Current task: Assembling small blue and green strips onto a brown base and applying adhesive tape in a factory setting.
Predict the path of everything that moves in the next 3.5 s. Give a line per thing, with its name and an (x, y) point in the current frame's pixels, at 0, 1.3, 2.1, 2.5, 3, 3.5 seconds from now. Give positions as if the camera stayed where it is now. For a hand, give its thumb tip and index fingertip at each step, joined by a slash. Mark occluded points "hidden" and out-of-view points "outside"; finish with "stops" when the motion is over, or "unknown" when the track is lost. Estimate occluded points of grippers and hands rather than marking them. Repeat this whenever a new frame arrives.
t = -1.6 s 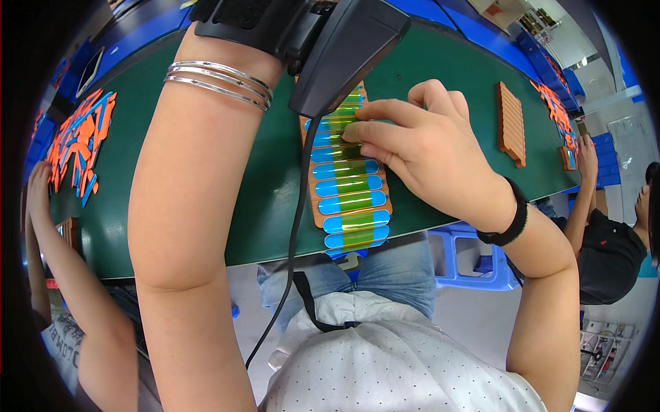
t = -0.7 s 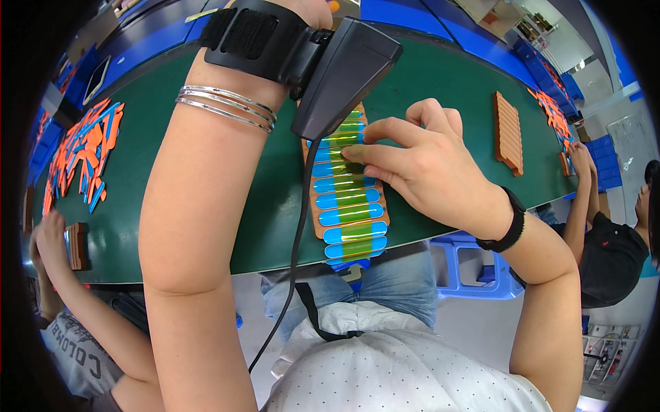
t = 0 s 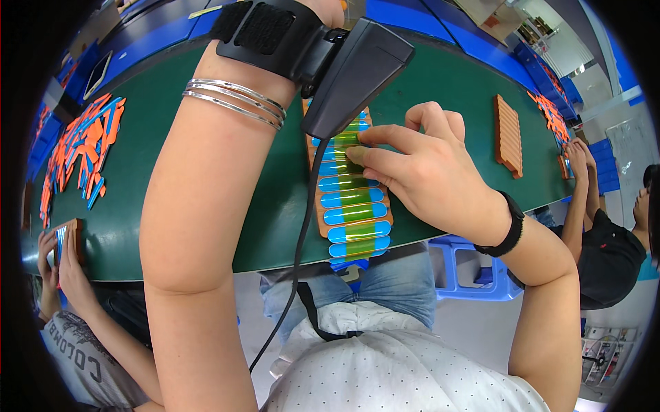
yellow tape with blue strips: (351, 185) (347, 171) (338, 116) (331, 111) (418, 152) (423, 215)
brown grooved tray: (346, 170) (346, 170) (291, 181) (157, 125) stops
right hand: (376, 173)/(361, 155) (350, 97)/(345, 116) (377, 148)/(355, 132) outside/(255, 35) (409, 207)/(397, 182) (425, 354)/(419, 350)

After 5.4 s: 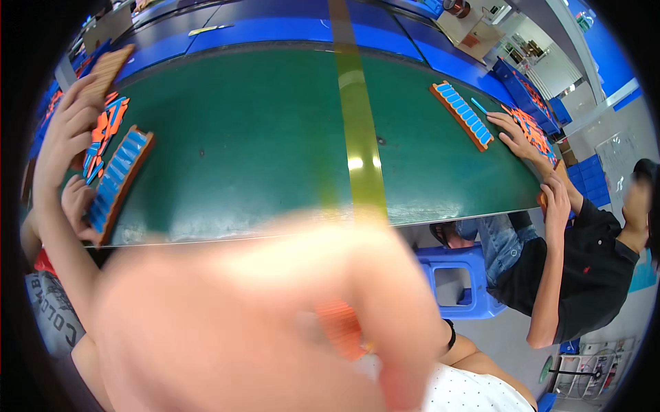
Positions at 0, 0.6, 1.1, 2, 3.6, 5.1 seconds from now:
yellow tape with blue strips: (364, 175) (368, 144) (358, 106) (317, 131) (307, 170) (309, 171)
brown grooved tray: (461, 115) (461, 115) (451, 109) (358, 136) (290, 170) (290, 170)
right hand: (364, 355)/(357, 349) (353, 291)/(335, 243) (460, 146)/(485, 103) (349, 128)/(388, 81) (324, 247)/(310, 224) (325, 245)/(310, 225)

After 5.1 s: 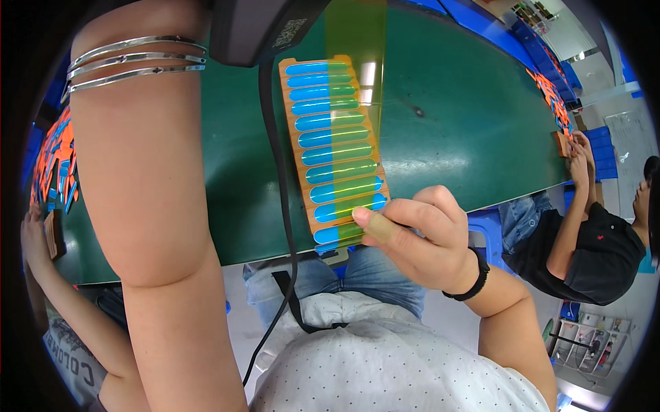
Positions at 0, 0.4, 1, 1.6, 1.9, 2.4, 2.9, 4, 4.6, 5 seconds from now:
yellow tape with blue strips: (356, 144) (361, 144) (349, 149) (341, 162) (359, 144) (340, 116) (352, 191) (307, 237) (324, 177) (346, 141)
brown grooved tray: (333, 144) (333, 144) (333, 144) (333, 144) (333, 144) (460, 102) (509, 106) stops
brown grooved tray: hidden hidden hidden (138, 130) (138, 130) (138, 130) (138, 130) (132, 140) (242, 161) (337, 142)
right hand: (373, 233)/(361, 214) (371, 237)/(355, 215) (355, 146)/(361, 177) (323, 66)/(328, 93) (360, 17)/(355, 29) (447, 113)/(441, 69) (355, 198)/(338, 159) (282, 62)/(235, 29) (246, 91)/(199, 106) (348, 119)/(296, 132)

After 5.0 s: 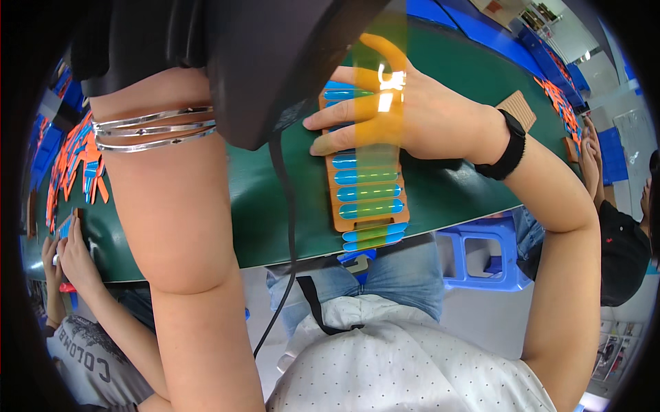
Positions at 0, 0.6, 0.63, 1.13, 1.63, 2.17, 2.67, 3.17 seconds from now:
yellow tape with blue strips: (377, 154) (374, 156) (373, 157) (369, 159) (369, 164) (351, 172) (355, 111) (357, 129)
brown grooved tray: (363, 154) (361, 152) (361, 152) (361, 152) (361, 152) (361, 152) (270, 129) hidden
right hand: (372, 133)/(327, 145) (387, 242)/(380, 220) (387, 242)/(380, 219) (388, 236)/(383, 222) (391, 147)/(397, 175) (361, 63)/(369, 84) (357, 106)/(323, 96) outside/(279, 22)

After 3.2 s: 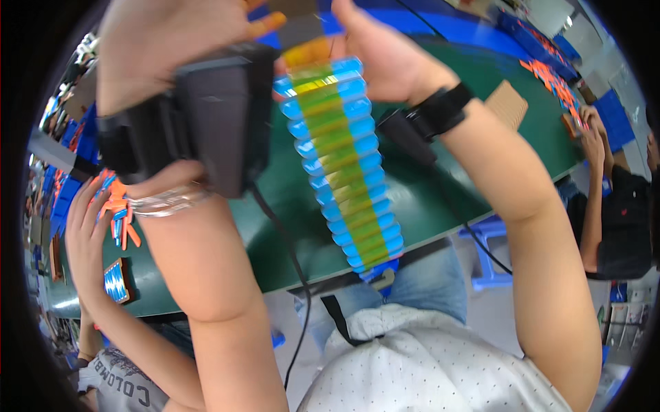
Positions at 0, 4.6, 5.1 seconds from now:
yellow tape with blue strips: (340, 165) (373, 184) (365, 188)
right hand: (317, 7)/(256, 76) (405, 259)/(391, 234) (393, 239)/(387, 224)

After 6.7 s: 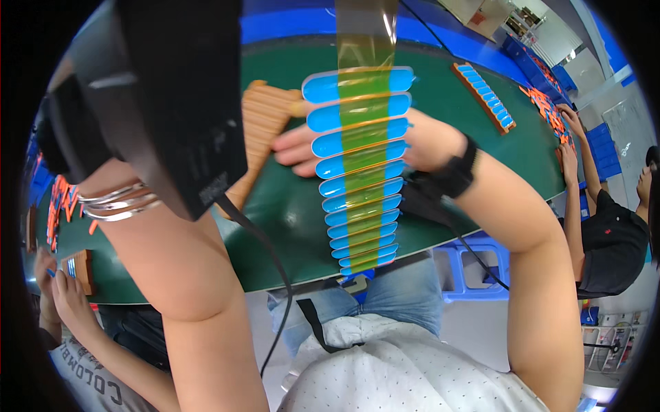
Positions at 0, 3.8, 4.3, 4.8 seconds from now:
yellow tape with blue strips: (364, 160) (220, 157) (263, 160) (367, 225)
brown grooved tray: (258, 134) (281, 173) (281, 173) hidden
right hand: (326, 114)/(287, 120) (359, 223)/(351, 209) (369, 230)/(365, 220) (381, 215)/(376, 172)

